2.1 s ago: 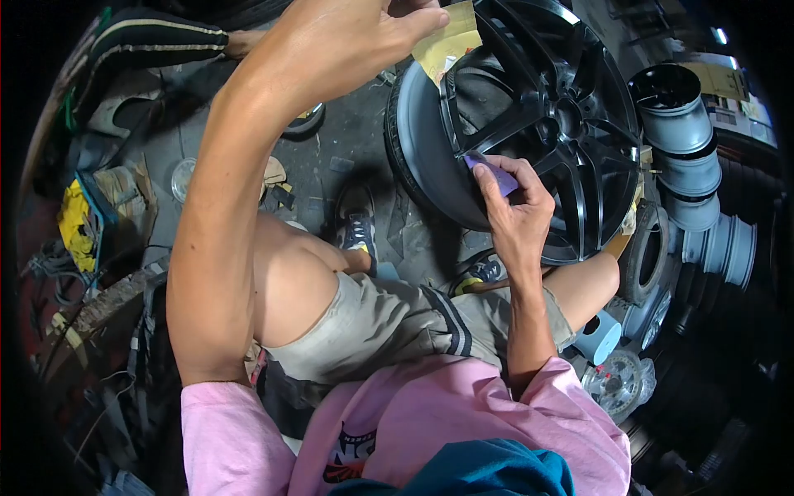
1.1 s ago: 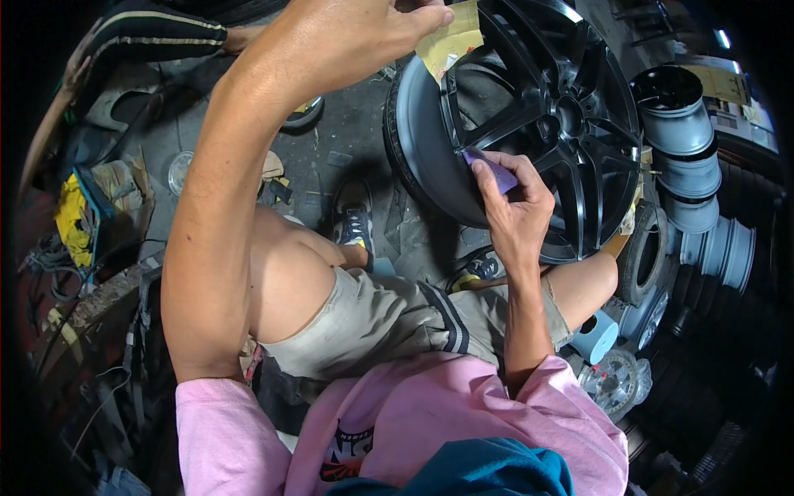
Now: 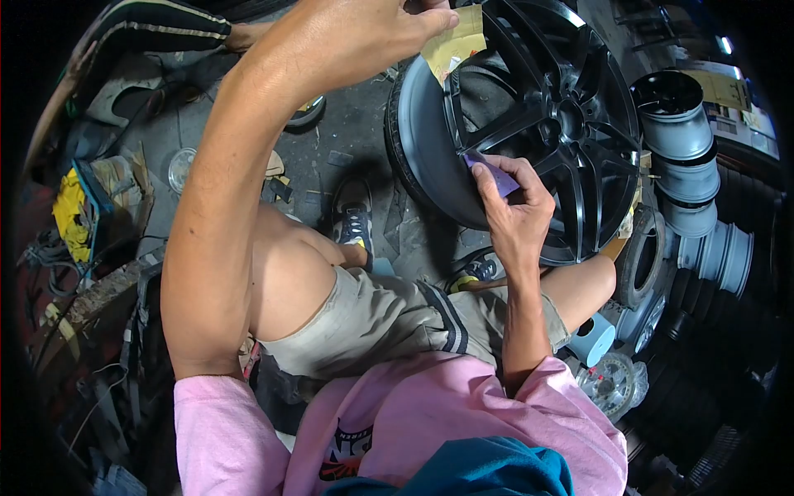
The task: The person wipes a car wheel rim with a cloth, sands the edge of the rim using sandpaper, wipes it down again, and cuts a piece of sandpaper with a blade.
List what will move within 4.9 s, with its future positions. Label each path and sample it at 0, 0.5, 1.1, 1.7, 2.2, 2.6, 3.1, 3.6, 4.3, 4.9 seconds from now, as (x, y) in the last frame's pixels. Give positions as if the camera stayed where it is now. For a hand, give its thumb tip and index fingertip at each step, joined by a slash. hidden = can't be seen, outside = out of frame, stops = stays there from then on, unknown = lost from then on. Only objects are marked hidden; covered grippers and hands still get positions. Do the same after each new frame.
purple sandpaper piece: (495, 175) (495, 175) (497, 175) (496, 175) (495, 176) (494, 176) (462, 207) (430, 241) hidden hidden
yellow paper square: (454, 43) (452, 43) (452, 44) (451, 44) (453, 45) (452, 45) (453, 43) (447, 44) (622, 175) outside
knife with taped handle: hidden hidden hidden hidden hidden hidden hidden outside (643, 107) (638, 151)
left hand: (457, 11)/(426, 12) (455, 11)/(424, 13) (452, 11)/(421, 18) (453, 11)/(424, 20) (452, 13)/(424, 21) (455, 13)/(426, 22) (455, 21)/(426, 14) (444, 23)/(418, 19) (621, 159)/(606, 153) outside
right hand: (482, 169)/(487, 163) (481, 168)/(487, 162) (482, 169)/(486, 163) (481, 170)/(487, 163) (481, 171)/(487, 164) (480, 173)/(485, 166) (461, 212)/(467, 198) (431, 242)/(438, 232) (657, 139)/(626, 107) (649, 148)/(632, 133)

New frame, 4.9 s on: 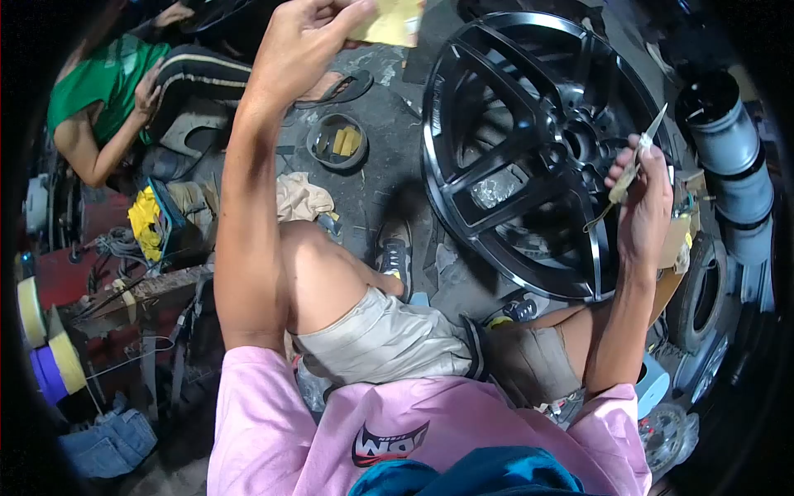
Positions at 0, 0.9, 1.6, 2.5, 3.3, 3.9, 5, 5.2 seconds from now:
purple sandpaper piece: hidden hidden hidden (433, 269) (471, 147) (460, 141) stops
yellow paper square: (388, 20) (483, 189) hidden hidden hidden hidden hidden hidden
knife with taped handle: (636, 156) (520, 108) (603, 150) (714, 305) (717, 311) (717, 286) (706, 272) (706, 270)
left hand: (372, 12)/(373, 12) (470, 160)/(463, 161) (550, 219)/(536, 201) (620, 329)/(623, 305) (629, 335)/(631, 315) (635, 321)/(643, 292) (631, 307)/(629, 281) (630, 305)/(629, 277)
right hand: (646, 150)/(628, 137) (527, 125)/(526, 117) (430, 258)/(433, 251) (429, 249)/(431, 249) (455, 153)/(453, 141) (443, 147)/(449, 136) (439, 144)/(452, 136) (438, 143)/(451, 137)

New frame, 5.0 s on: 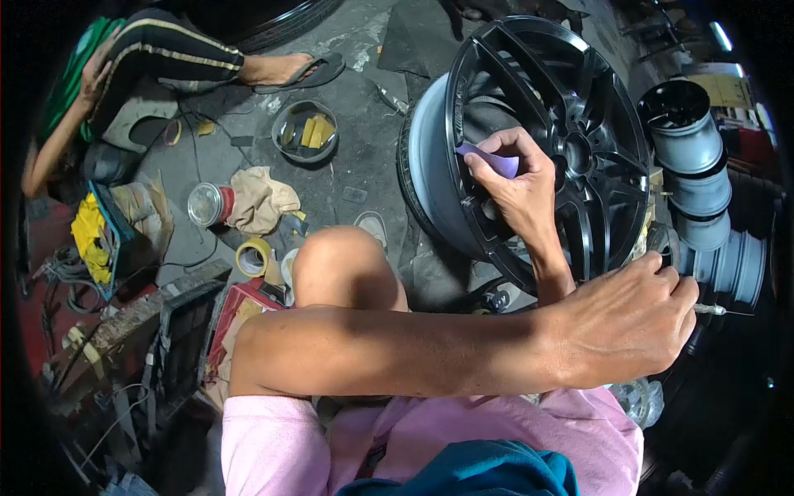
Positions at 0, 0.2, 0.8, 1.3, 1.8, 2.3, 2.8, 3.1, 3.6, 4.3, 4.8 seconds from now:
left hand: (659, 329)/(658, 309) (660, 328)/(660, 308) (662, 323)/(668, 300) (657, 319)/(665, 295) (659, 316)/(662, 293) stops

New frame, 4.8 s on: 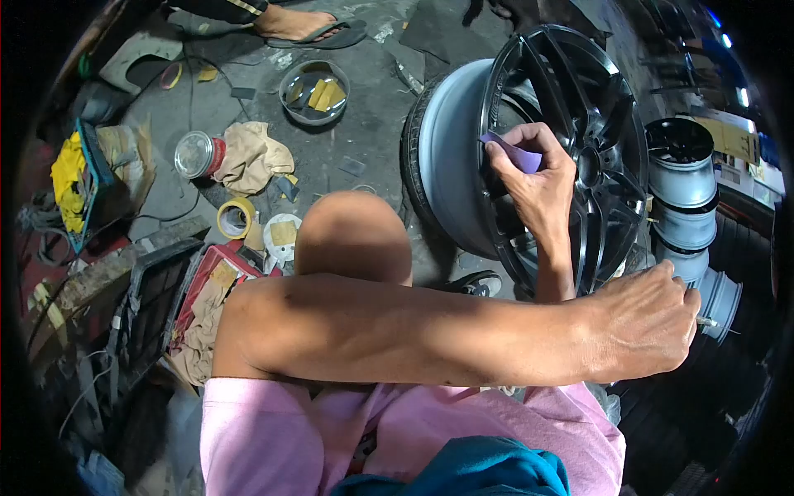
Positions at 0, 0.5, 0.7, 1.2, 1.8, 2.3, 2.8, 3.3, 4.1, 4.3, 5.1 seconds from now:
purple sandpaper piece: (515, 153) (522, 154) (520, 151) (521, 149) (526, 191) (392, 231) stops
yellow paper square: hidden hidden hidden hidden hidden hidden (634, 50) (637, 307) (659, 184) (669, 170) (667, 201)
knife with taped handle: (708, 322) (708, 328) (706, 327) (709, 325) (706, 333) (695, 301) (682, 272) (669, 247) (684, 262) (676, 244) (660, 242)
left hand: (653, 332)/(657, 312) (653, 336)/(659, 318) (651, 334)/(656, 315) (652, 334)/(658, 315) (648, 343)/(653, 325) (647, 269)/(645, 255) (632, 13)/(606, 19) (646, 294)/(634, 282) (670, 184)/(653, 167) (677, 173)/(661, 150) (677, 198)/(664, 179)
right hand: (496, 147)/(507, 144) (499, 148)/(511, 146) (499, 144)/(510, 142) (500, 141)/(511, 141) (495, 181)/(508, 179) (464, 239)/(480, 205) (483, 182)/(485, 153) (678, 233)/(653, 197) (686, 272)/(682, 243) (671, 260)/(671, 235) (653, 255)/(662, 250)

